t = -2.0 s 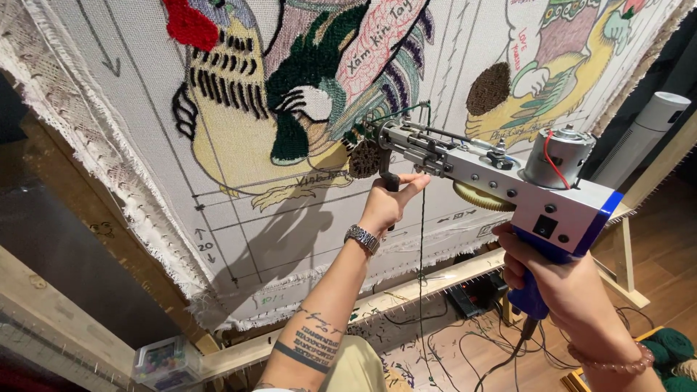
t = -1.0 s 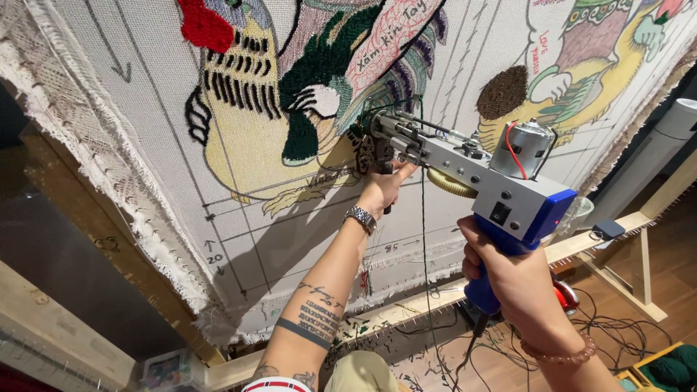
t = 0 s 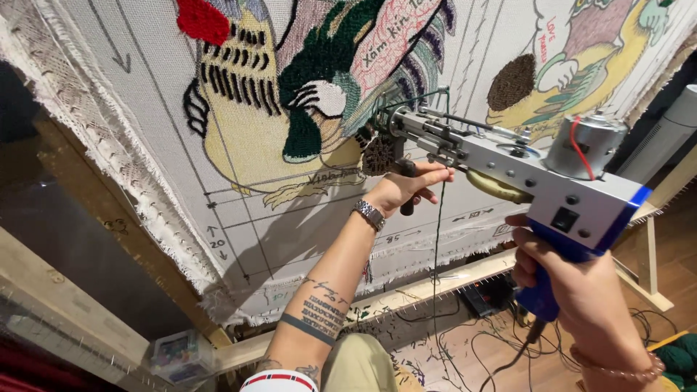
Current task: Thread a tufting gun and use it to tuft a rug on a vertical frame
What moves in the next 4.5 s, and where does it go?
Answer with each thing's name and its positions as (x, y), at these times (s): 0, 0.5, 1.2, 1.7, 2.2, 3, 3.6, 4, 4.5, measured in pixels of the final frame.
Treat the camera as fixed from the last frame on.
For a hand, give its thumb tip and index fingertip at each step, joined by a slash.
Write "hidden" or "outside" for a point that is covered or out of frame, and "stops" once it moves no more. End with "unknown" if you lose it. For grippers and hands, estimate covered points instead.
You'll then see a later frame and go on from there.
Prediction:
silver and blue tufting gun: (536, 183) (564, 198) (515, 173) (473, 158) (504, 161) (563, 199) (524, 172) (479, 157) (489, 156)
left hand: (447, 174)/(454, 173) (463, 189)/(468, 183) (439, 167)/(438, 167) (417, 148)/(412, 147) (435, 155)/(436, 156) (470, 190)/(470, 185) (448, 172)/(442, 170) (424, 152)/(420, 152) (431, 147)/(429, 147)
right hand: (523, 237)/(511, 223) (553, 253)/(537, 239) (500, 221)/(492, 212) (450, 192)/(454, 198) (488, 208)/(477, 193) (553, 251)/(538, 238) (512, 218)/(502, 211) (460, 196)/(464, 196) (474, 193)/(469, 187)

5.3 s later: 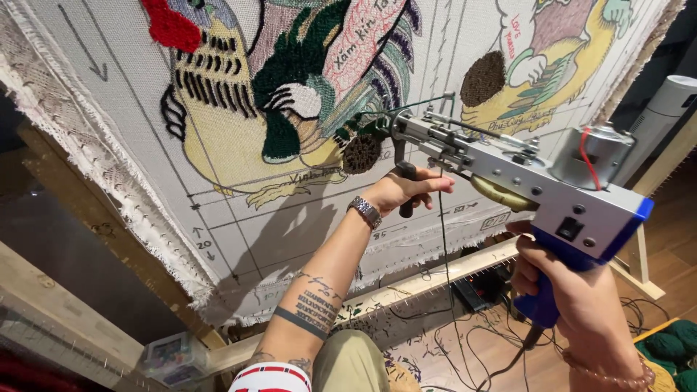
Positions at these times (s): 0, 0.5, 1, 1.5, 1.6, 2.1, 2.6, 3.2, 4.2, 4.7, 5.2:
silver and blue tufting gun: (540, 192) (564, 215) (555, 221) (550, 213) (546, 212) (538, 201) (511, 188) (501, 180) (447, 154) (443, 146) (502, 169)
left hand: (449, 184)/(454, 187) (377, 132)/(362, 132) (356, 117)/(354, 117) (365, 133)/(362, 132) (365, 125)/(358, 121) (376, 155)/(377, 155) (428, 180)/(427, 178) (424, 174)/(423, 174) (398, 147)/(395, 150) (397, 138)/(398, 139) (425, 161)/(437, 165)
right hand: (520, 247)/(513, 230) (539, 267)/(541, 257) (533, 272)/(528, 260) (528, 264)/(523, 255) (527, 264)/(520, 248) (521, 256)/(508, 240) (498, 236)/(491, 222) (487, 224)/(479, 210) (424, 182)/(430, 180) (420, 175)/(428, 172) (482, 202)/(477, 191)

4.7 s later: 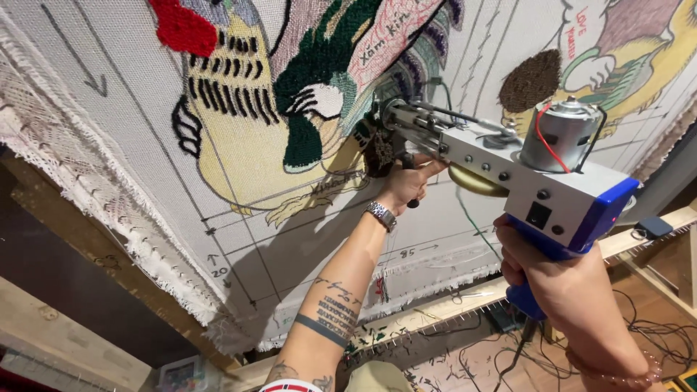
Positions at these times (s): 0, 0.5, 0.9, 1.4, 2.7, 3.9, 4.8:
silver and blue tufting gun: (519, 181) (616, 222) outside outside (640, 249) (542, 203) (521, 196)
left hand: (448, 161)/(447, 161) (491, 197)/(503, 199) (519, 221)/(527, 214) (411, 140)/(420, 139) (498, 231)/(500, 225) (453, 188)/(450, 187) (445, 174)/(436, 175)
right hand: (502, 229)/(511, 225) (601, 279)/(588, 257) (681, 325)/(651, 294) outside/(678, 304) (631, 322)/(612, 295) (529, 260)/(522, 248) (507, 241)/(514, 246)

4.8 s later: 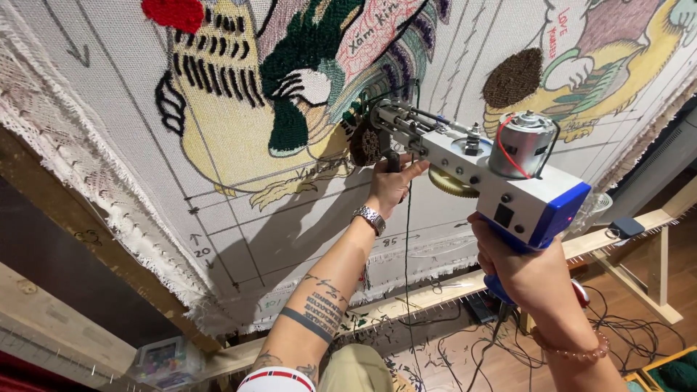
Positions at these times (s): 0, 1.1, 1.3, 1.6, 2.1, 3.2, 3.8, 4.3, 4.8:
silver and blue tufting gun: (492, 183) (586, 221) (610, 235) (629, 243) (602, 230) (518, 185) (500, 167) (546, 179) (643, 223)
left hand: (425, 163)/(417, 164) (466, 205)/(472, 200) (475, 213)/(478, 200) (490, 224)/(492, 229) (479, 224)/(484, 221) (447, 176)/(448, 175) (433, 163)/(436, 155) (447, 182)/(462, 169) (499, 214)/(501, 216)
right hand: (474, 222)/(480, 227) (571, 276)/(557, 257) (592, 290)/(573, 269) (609, 305)/(591, 279) (592, 296)/(574, 274) (508, 235)/(519, 242) (489, 208)/(504, 213) (538, 227)/(531, 214) (625, 282)/(609, 260)

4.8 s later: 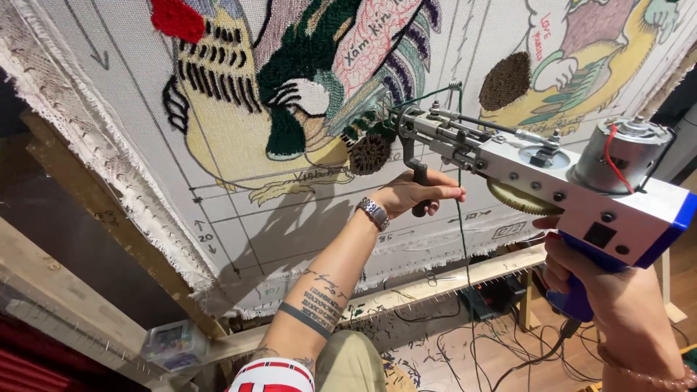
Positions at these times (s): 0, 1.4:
silver and blue tufting gun: (568, 194) (501, 238)
left hand: (458, 193)/(462, 196) (411, 238)/(414, 230)
right hand: (545, 240)/(537, 225) (509, 286)/(496, 275)

